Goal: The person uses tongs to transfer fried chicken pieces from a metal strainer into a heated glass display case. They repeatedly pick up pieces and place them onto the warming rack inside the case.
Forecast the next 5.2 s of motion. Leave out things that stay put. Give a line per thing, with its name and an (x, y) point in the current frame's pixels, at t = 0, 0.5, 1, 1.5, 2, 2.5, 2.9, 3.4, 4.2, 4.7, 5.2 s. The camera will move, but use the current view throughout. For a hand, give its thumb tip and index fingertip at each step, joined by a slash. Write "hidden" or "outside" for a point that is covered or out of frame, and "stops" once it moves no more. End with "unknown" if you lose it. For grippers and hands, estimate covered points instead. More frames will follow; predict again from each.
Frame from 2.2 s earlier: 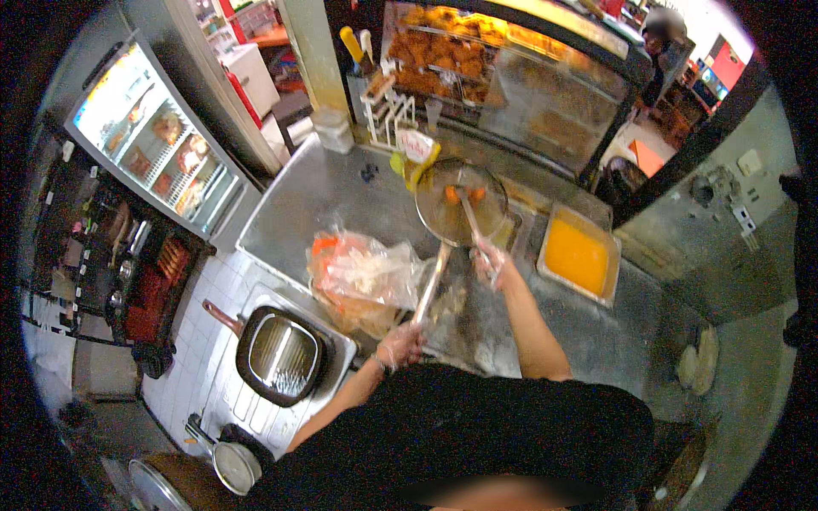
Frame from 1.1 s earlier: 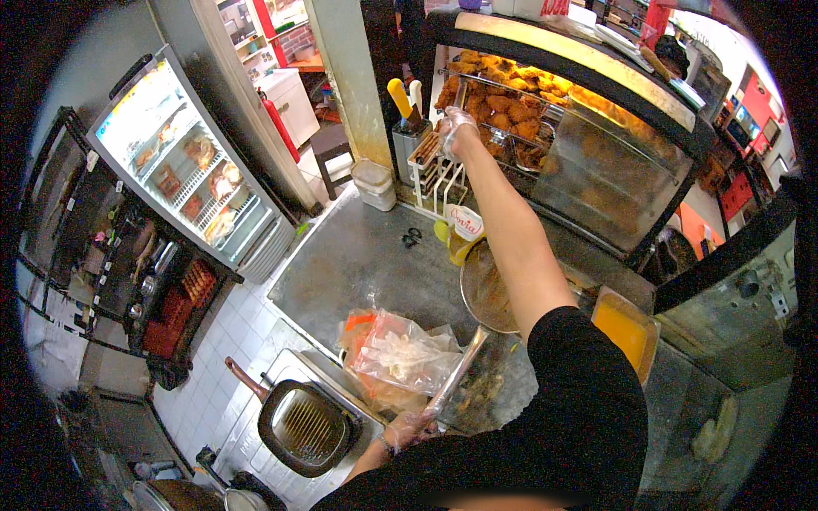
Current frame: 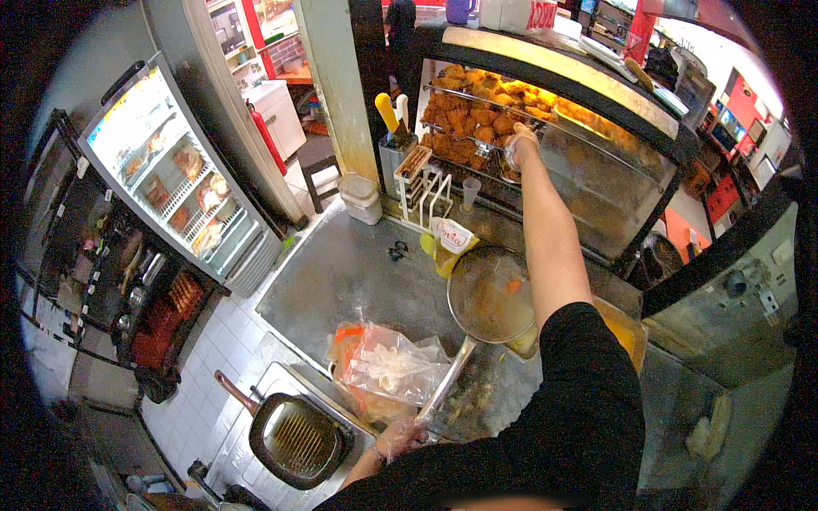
metal tongs: (527, 128) (514, 177) (564, 325) (602, 305) (629, 272) (519, 113) (474, 95) (492, 94) (500, 91) (511, 89) (487, 86)
long-handled mesh strainer: (492, 295) (492, 296) (499, 308) (502, 310) (503, 302) (498, 298) (483, 289) (485, 290) (490, 291) stops
left hand: (425, 421)/(425, 431) (427, 421)/(422, 433) (442, 428)/(439, 432) (434, 433)/(433, 442) (426, 426)/(430, 429) (431, 426)/(425, 431) (420, 424)/(420, 415) (417, 425)/(419, 412) (421, 421)/(425, 424) stops
right hand: (516, 122)/(513, 129) (505, 219)/(510, 239) (555, 360)/(553, 369) (593, 335)/(585, 349) (608, 309)/(603, 316) (523, 155)/(531, 163) (496, 125)/(505, 128) (505, 92)/(508, 103) (522, 113)/(528, 122) (540, 98)/(545, 115) (494, 97)/(497, 100)

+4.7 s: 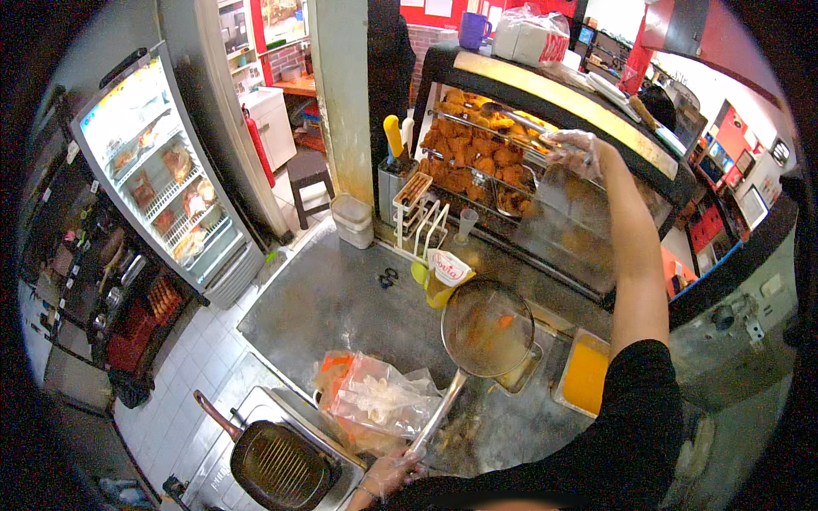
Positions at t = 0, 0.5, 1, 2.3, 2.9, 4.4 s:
metal tongs: (521, 123) (497, 117) (458, 116) (526, 129) (512, 129) hidden
right hand: (549, 134)/(553, 152) (503, 129)/(505, 132) (484, 97)/(482, 101) (517, 125)/(514, 131) (516, 122)/(515, 125) (525, 124)/(517, 127)

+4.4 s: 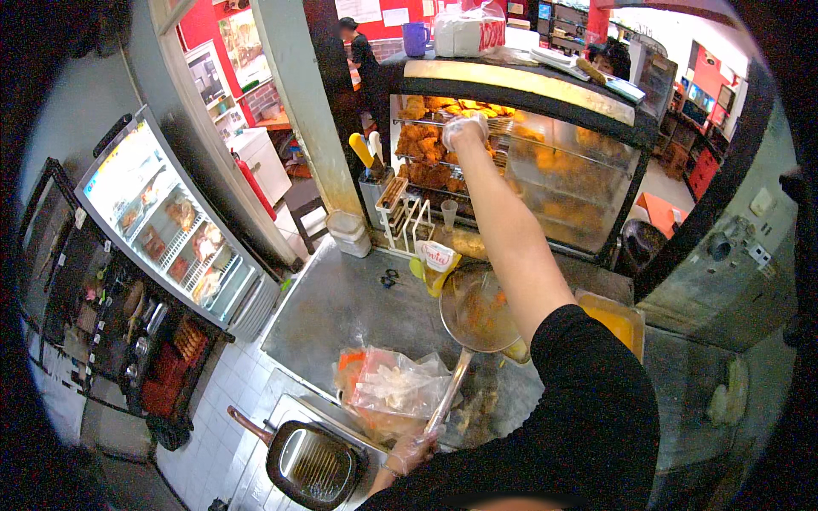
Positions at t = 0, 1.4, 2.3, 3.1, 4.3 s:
metal tongs: hidden hidden hidden (441, 121) (424, 126)
right hand: (475, 111)/(468, 116) (468, 107)/(460, 114) (431, 115)/(425, 118) (449, 123)/(445, 130) (435, 125)/(432, 135)

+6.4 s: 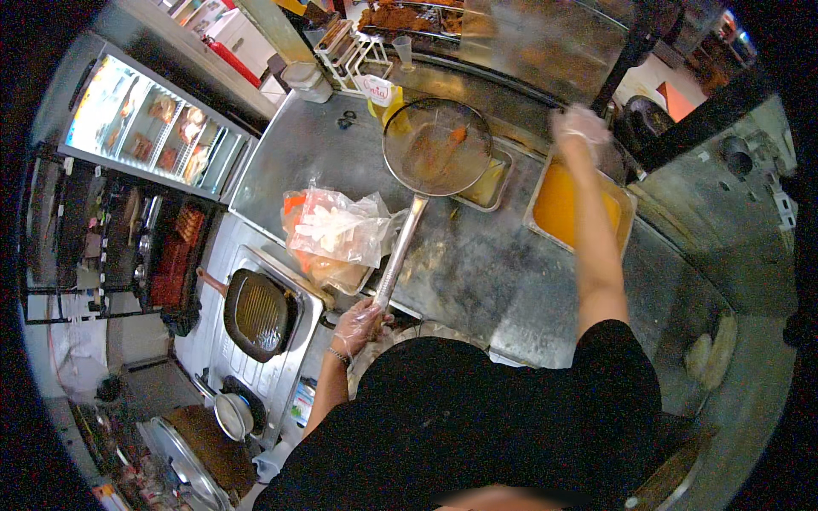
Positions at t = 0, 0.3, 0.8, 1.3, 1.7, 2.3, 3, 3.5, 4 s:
long-handled mesh strainer: (437, 147) (438, 145) (440, 143) (452, 133) stops
small fried chicken piece: (459, 134) (455, 135) (449, 138) (435, 213) (386, 301) (417, 394) (503, 467) (492, 484) (488, 483)
left hand: (378, 304)/(382, 300) (374, 318)/(373, 313) (373, 321)/(369, 314) (376, 288)/(376, 272) (373, 297)/(382, 290) (405, 399)/(416, 385) (492, 466)/(503, 454) (491, 481)/(492, 473) (489, 482)/(491, 473)
right hand: (573, 118)/(585, 125) (462, 123)/(467, 120) (447, 132)/(446, 131) (453, 218)/(453, 207) (414, 293)/(415, 275) (423, 396)/(432, 384) outside/(531, 510) outside outside

